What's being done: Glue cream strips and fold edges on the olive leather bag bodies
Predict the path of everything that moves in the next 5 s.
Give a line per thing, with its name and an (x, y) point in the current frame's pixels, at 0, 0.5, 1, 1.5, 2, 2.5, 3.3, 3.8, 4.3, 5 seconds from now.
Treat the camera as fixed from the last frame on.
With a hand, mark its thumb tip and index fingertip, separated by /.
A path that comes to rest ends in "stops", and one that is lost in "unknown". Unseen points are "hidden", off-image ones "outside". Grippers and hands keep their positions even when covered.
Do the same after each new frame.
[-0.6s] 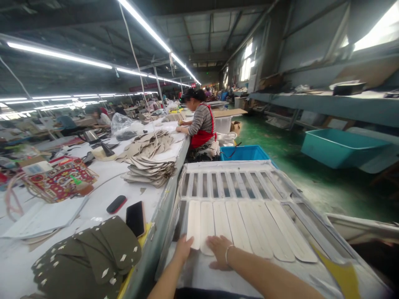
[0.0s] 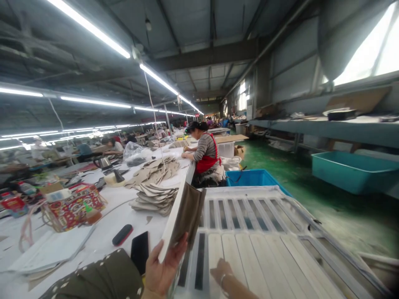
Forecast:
olive pocket insert with cream base strip: (184, 218) (242, 240) outside hidden outside outside outside outside outside outside
left hand: (165, 239)/(176, 232) outside unknown
right hand: (213, 266)/(215, 263) (270, 272)/(250, 237) unknown

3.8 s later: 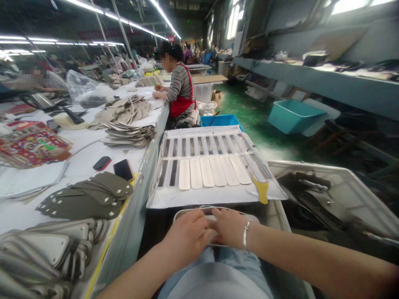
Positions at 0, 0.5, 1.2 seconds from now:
olive pocket insert with cream base strip: (209, 224) (224, 233) (224, 231)
olive leather bag body with handle: (209, 228) (220, 226) (219, 221)
left hand: (205, 230)/(205, 232) (217, 235)/(229, 220) (234, 240)/(241, 232)
right hand: (212, 237)/(205, 222) (261, 228)/(252, 214) (269, 235)/(249, 217)

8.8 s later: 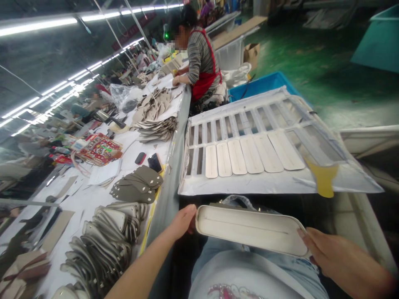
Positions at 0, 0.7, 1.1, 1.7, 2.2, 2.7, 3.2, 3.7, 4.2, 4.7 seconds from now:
olive pocket insert with cream base strip: (249, 230) (234, 230) (234, 229) (234, 229) (245, 232) (241, 234) (244, 233) (245, 233) (243, 230) (241, 226)
olive leather bag body with handle: (249, 218) (234, 216) (234, 215) (233, 215) (243, 218) (239, 221) (241, 221) stops
left hand: (194, 208)/(195, 218) (282, 278)/(284, 250) (283, 282)/(282, 251) (284, 280)/(284, 248) (253, 268)/(249, 228) (195, 223)/(193, 228) (195, 225)/(192, 236) (192, 215)/(190, 227) (197, 215)/(192, 218) (197, 214)/(193, 218)
right hand: (307, 245)/(295, 237) (298, 234)/(308, 256) (298, 235)/(308, 254) (295, 232)/(306, 244) (284, 234)/(304, 249) (268, 229)/(275, 235) (204, 231)/(199, 227) (204, 231)/(198, 227) (205, 228)/(197, 223) (201, 207)/(200, 205)

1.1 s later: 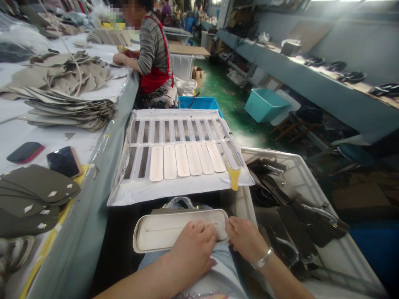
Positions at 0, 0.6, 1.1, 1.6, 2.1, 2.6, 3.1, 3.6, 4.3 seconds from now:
olive pocket insert with cream base strip: (181, 230) (180, 230) (190, 231) (188, 234) (190, 232) (191, 232) (189, 230) (188, 227) (182, 232)
olive leather bag body with handle: (181, 216) (180, 216) (189, 217) (187, 222) (188, 221) (189, 220) (187, 218) (189, 218) (182, 230)
left hand: (217, 265)/(217, 238) (218, 263)/(218, 235) (199, 267)/(197, 228) (135, 238)/(133, 244) (135, 241)/(131, 256) (132, 229)/(128, 245) (139, 227)/(132, 233) (139, 226)/(133, 232) (137, 226)/(136, 232)
right hand: (226, 221)/(231, 234) (226, 220)/(230, 226) (219, 223)/(229, 231) (211, 223)/(214, 227) (148, 245)/(141, 241) (149, 244)/(141, 242) (149, 240)/(140, 237) (147, 216)/(144, 213) (139, 225)/(135, 229)

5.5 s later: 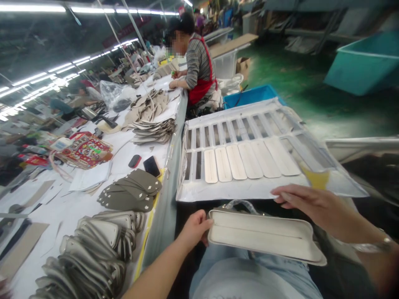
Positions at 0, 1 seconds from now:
olive pocket insert with cream base strip: (263, 236) (256, 241)
left hand: (211, 222)/(202, 226) (228, 224)/(228, 206)
right hand: (280, 195)/(272, 194) (308, 233)/(299, 222)

